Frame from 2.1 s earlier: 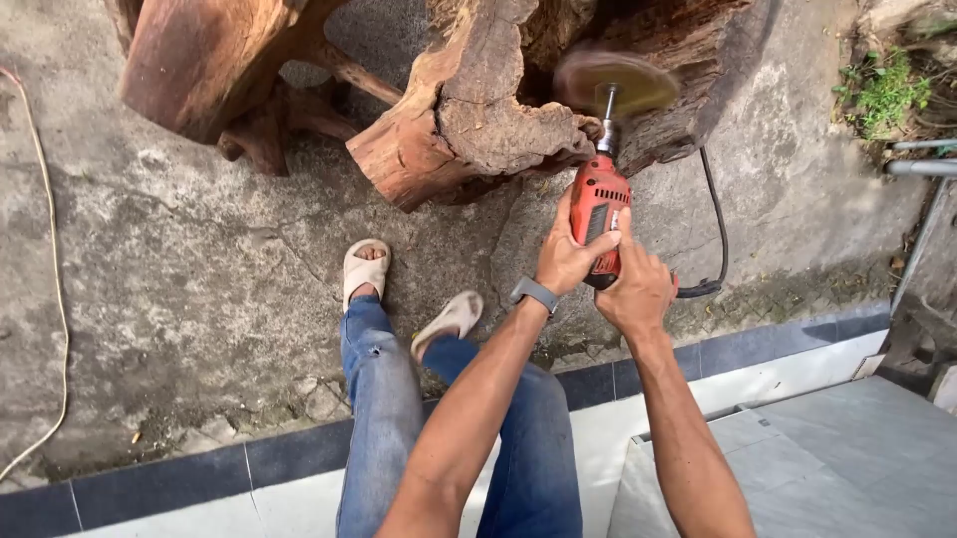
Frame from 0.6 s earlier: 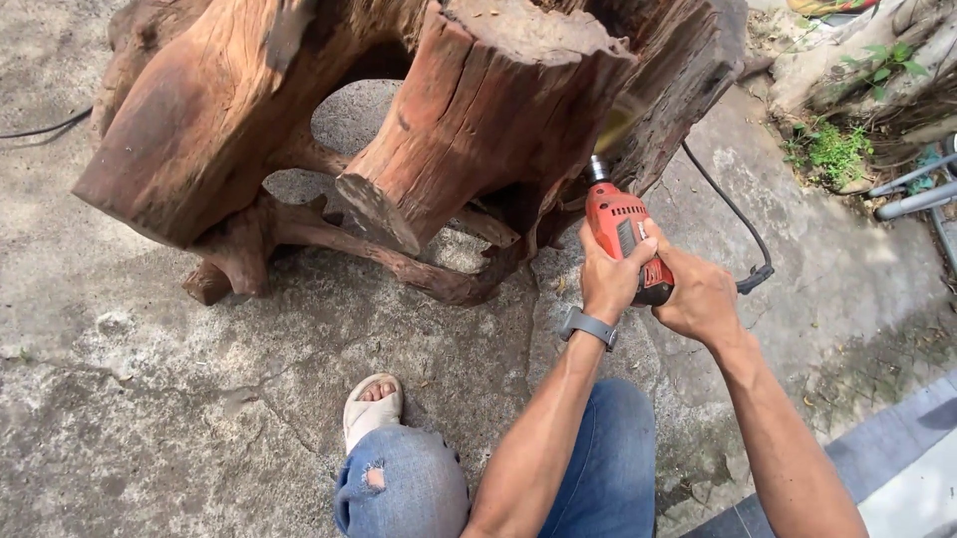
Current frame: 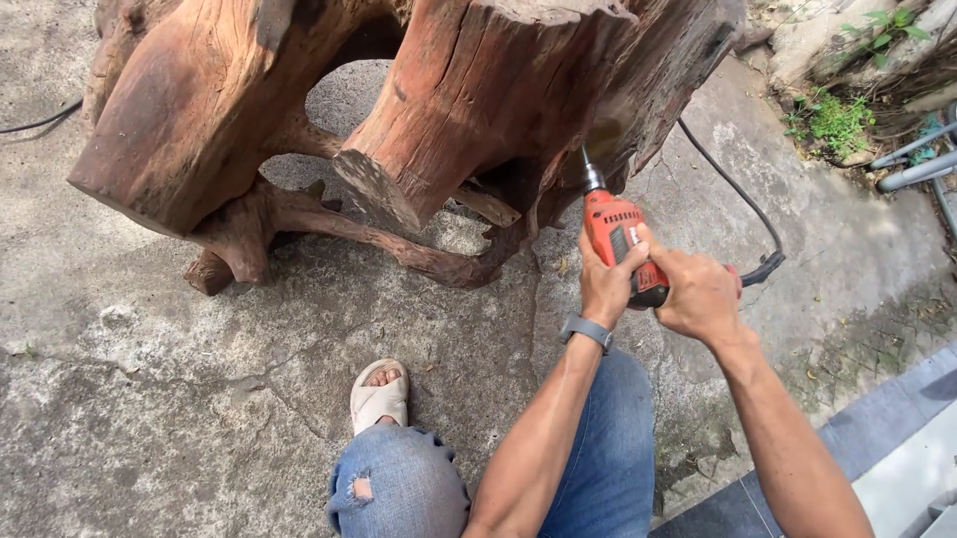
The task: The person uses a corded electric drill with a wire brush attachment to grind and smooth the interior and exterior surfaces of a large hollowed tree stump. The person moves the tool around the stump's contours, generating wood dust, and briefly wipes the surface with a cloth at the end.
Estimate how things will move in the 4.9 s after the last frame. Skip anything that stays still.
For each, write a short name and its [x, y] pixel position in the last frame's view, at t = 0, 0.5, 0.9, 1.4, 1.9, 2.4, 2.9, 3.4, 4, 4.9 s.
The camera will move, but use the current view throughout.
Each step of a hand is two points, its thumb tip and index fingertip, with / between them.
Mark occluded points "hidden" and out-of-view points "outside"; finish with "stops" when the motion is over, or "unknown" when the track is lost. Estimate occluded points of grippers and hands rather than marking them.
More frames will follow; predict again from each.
red corded electric drill with sanding attachment: [618, 238] [645, 219] [638, 240] [680, 200] [672, 241] [672, 254] [675, 253] [699, 234] [716, 203] [674, 248]
left hand: [649, 247]/[592, 220] [682, 234]/[611, 199] [677, 253]/[612, 219] [716, 222]/[637, 175] [707, 256]/[639, 219] [707, 269]/[638, 237] [711, 266]/[640, 236] [738, 257]/[657, 211] [759, 227]/[680, 181] [709, 263]/[639, 237]
right hand: [661, 293]/[640, 241] [691, 285]/[675, 219] [688, 299]/[663, 242] [725, 262]/[715, 194] [737, 299]/[699, 235] [744, 309]/[697, 246] [744, 309]/[702, 243] [759, 294]/[728, 229] [777, 274]/[750, 198] [742, 307]/[697, 245]

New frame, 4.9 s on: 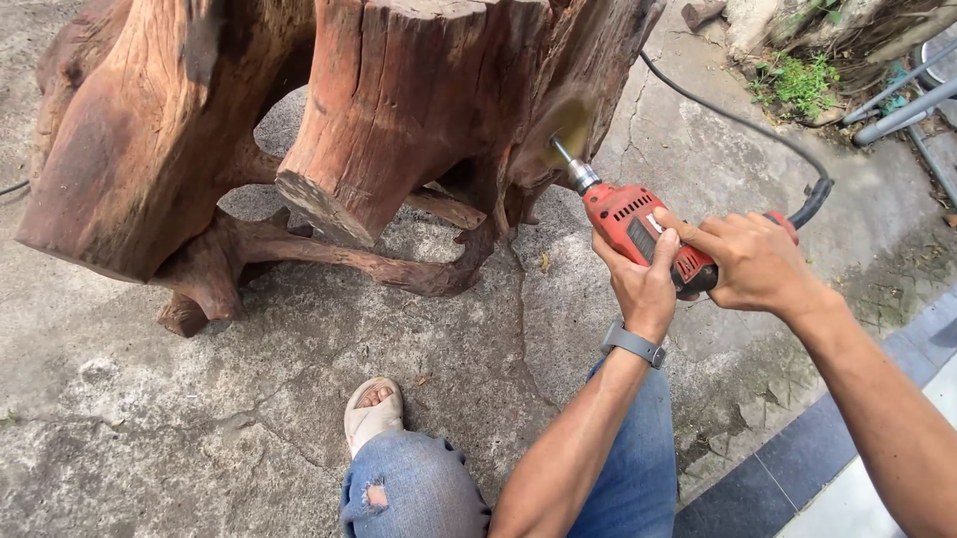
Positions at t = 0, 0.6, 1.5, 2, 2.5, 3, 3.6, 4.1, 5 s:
red corded electric drill with sanding attachment: [637, 224] [613, 211] [593, 221] [591, 220] [592, 217] [591, 192] [595, 176] [589, 156] [584, 174]
left hand: [668, 234]/[600, 218] [640, 213]/[581, 203] [625, 223]/[576, 213] [623, 220]/[576, 210] [613, 220]/[565, 210] [615, 195]/[562, 184] [621, 173]/[566, 170] [614, 143]/[577, 156] [612, 174]/[577, 177]
right hand: [717, 275]/[660, 218] [680, 255]/[632, 201] [653, 266]/[611, 212] [656, 264]/[608, 214] [660, 265]/[610, 208] [644, 246]/[608, 184] [664, 231]/[614, 164] [662, 211]/[616, 137] [620, 243]/[609, 160]

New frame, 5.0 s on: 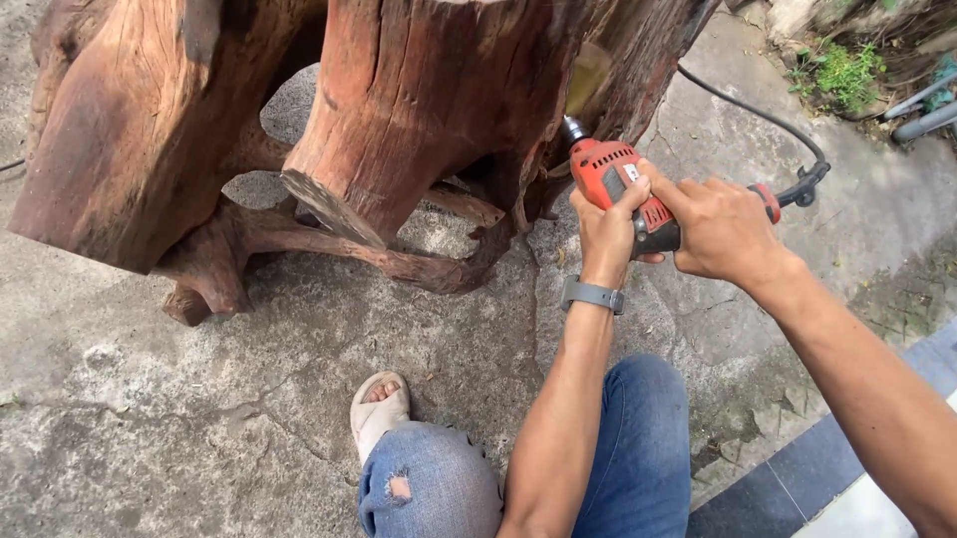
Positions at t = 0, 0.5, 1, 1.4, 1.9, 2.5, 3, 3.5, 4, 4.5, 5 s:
red corded electric drill with sanding attachment: [613, 179] [609, 190] [610, 203] [604, 219] [612, 217] [614, 213] [623, 215] [631, 215] [625, 221] [615, 231] [621, 251]
left hand: [647, 183]/[605, 181] [640, 188]/[596, 192] [641, 208]/[589, 204] [632, 225]/[580, 213] [646, 211]/[585, 205] [635, 178]/[607, 184] [640, 178]/[609, 191] [644, 176]/[613, 190] [640, 179]/[611, 191] [625, 193]/[605, 198] [629, 211]/[616, 210]
right hand: [647, 254]/[642, 165] [678, 254]/[635, 178] [670, 264]/[645, 203] [648, 277]/[635, 226] [630, 272]/[646, 218] [588, 272]/[612, 237] [600, 266]/[626, 233] [609, 264]/[632, 232] [601, 273]/[623, 239] [600, 293]/[621, 255] [615, 298]/[649, 247]

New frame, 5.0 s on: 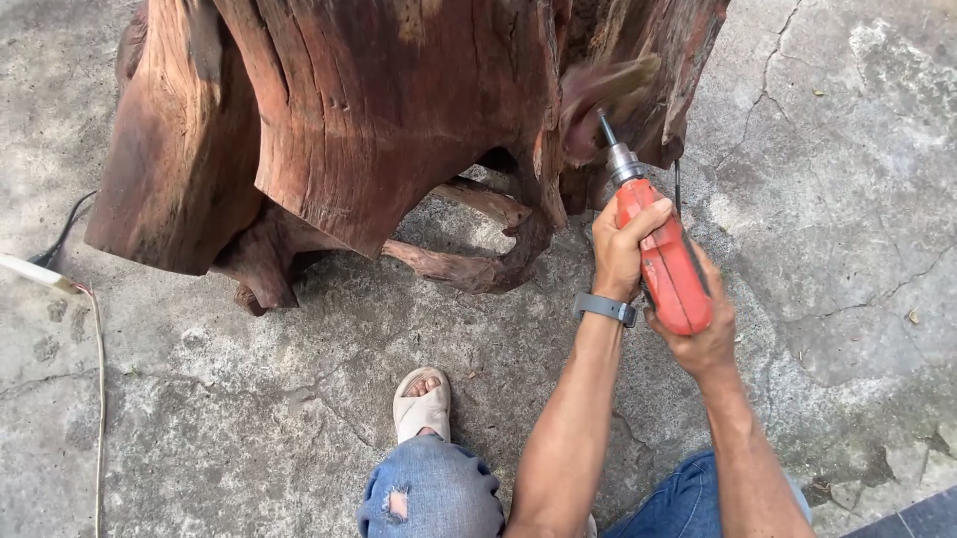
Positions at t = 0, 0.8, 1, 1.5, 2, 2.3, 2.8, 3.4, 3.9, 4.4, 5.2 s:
red corded electric drill with sanding attachment: [659, 251] [617, 252] [617, 251] [615, 254] [615, 247] [619, 246] [613, 252] [594, 247] [608, 253] [618, 254] [617, 259]
left hand: [668, 202]/[656, 200] [624, 201]/[637, 192] [622, 201]/[637, 192] [616, 205]/[633, 198] [623, 196]/[633, 191] [624, 192]/[634, 188] [609, 201]/[635, 194] [586, 197]/[609, 192] [591, 200]/[623, 195] [604, 202]/[640, 195] [600, 205]/[632, 195]
right hand: [651, 308]/[697, 246] [616, 308]/[658, 249] [617, 308]/[657, 249] [618, 314]/[657, 252] [610, 308]/[653, 249] [610, 302]/[657, 244] [619, 307]/[658, 247] [610, 311]/[654, 237] [628, 315]/[665, 240] [630, 307]/[659, 242] [634, 314]/[667, 250]

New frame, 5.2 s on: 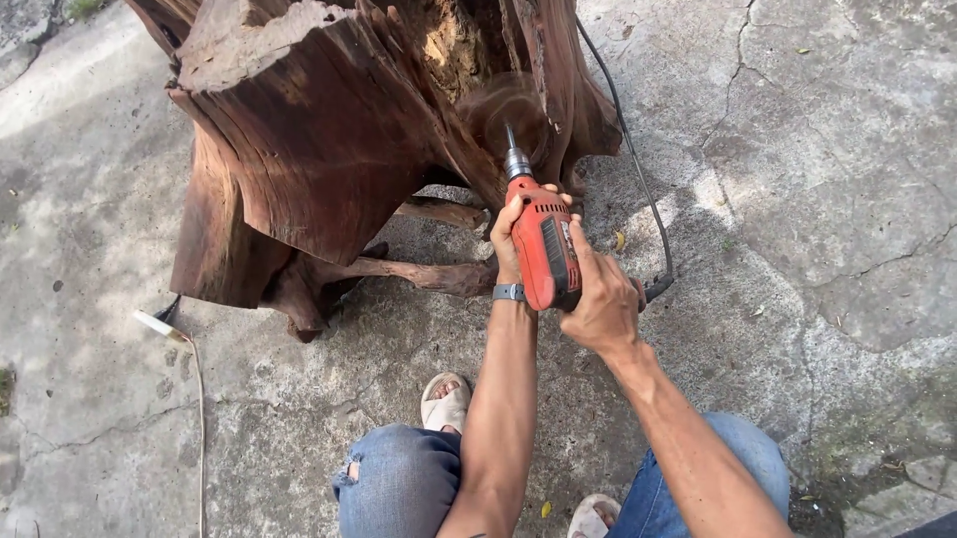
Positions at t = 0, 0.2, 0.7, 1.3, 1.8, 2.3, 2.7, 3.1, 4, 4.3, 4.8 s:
red corded electric drill with sanding attachment: [543, 241] [544, 246] [537, 249] [577, 254] [549, 261] [520, 154] [477, 7] [502, 22] outside outside [332, 36]
left hand: [520, 198]/[554, 184] [525, 200]/[558, 185] [517, 209]/[553, 195] [566, 212]/[575, 199] [527, 221]/[559, 208] [495, 68]/[512, 96] outside outside outside outside [358, 31]/[382, 66]
right hand: [567, 287]/[575, 224] [572, 297]/[579, 230] [562, 299]/[570, 239] [575, 303]/[606, 238] [564, 308]/[586, 247] [540, 269]/[560, 128] [461, 137]/[485, 68] [497, 168]/[519, 105] [597, 95]/[619, 1] [552, 38]/outside [331, 76]/outside

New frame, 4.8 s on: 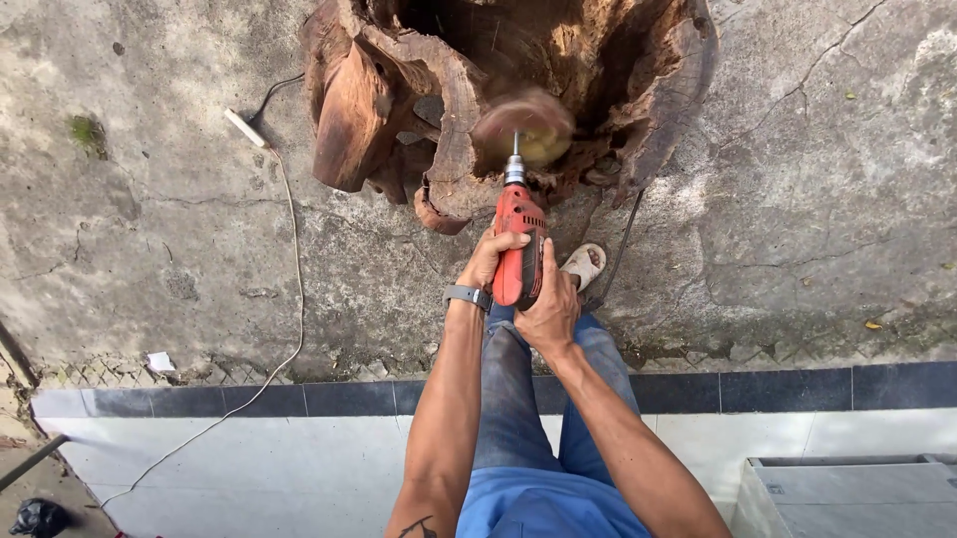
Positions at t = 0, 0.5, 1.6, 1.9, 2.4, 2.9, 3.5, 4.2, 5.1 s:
red corded electric drill with sanding attachment: [517, 242] [526, 250] [544, 259] [525, 210] [394, 111] [423, 132] [452, 67] [444, 44] [499, 22]
left hand: [529, 243]/[528, 218] [531, 247]/[532, 228] [551, 253]/[541, 224] [545, 208]/[530, 157] [408, 98]/[424, 85] [430, 129]/[435, 97] [455, 51]/[457, 59] [442, 20]/[449, 31] outside/[472, 52]
right hand: [521, 298]/[549, 242] [535, 303]/[555, 243] [576, 321]/[575, 255] [532, 280]/[566, 210] [415, 186]/[408, 94] [434, 201]/[440, 115] [489, 123]/[473, 33] [473, 99]/[468, 11] [511, 82]/[514, 29]

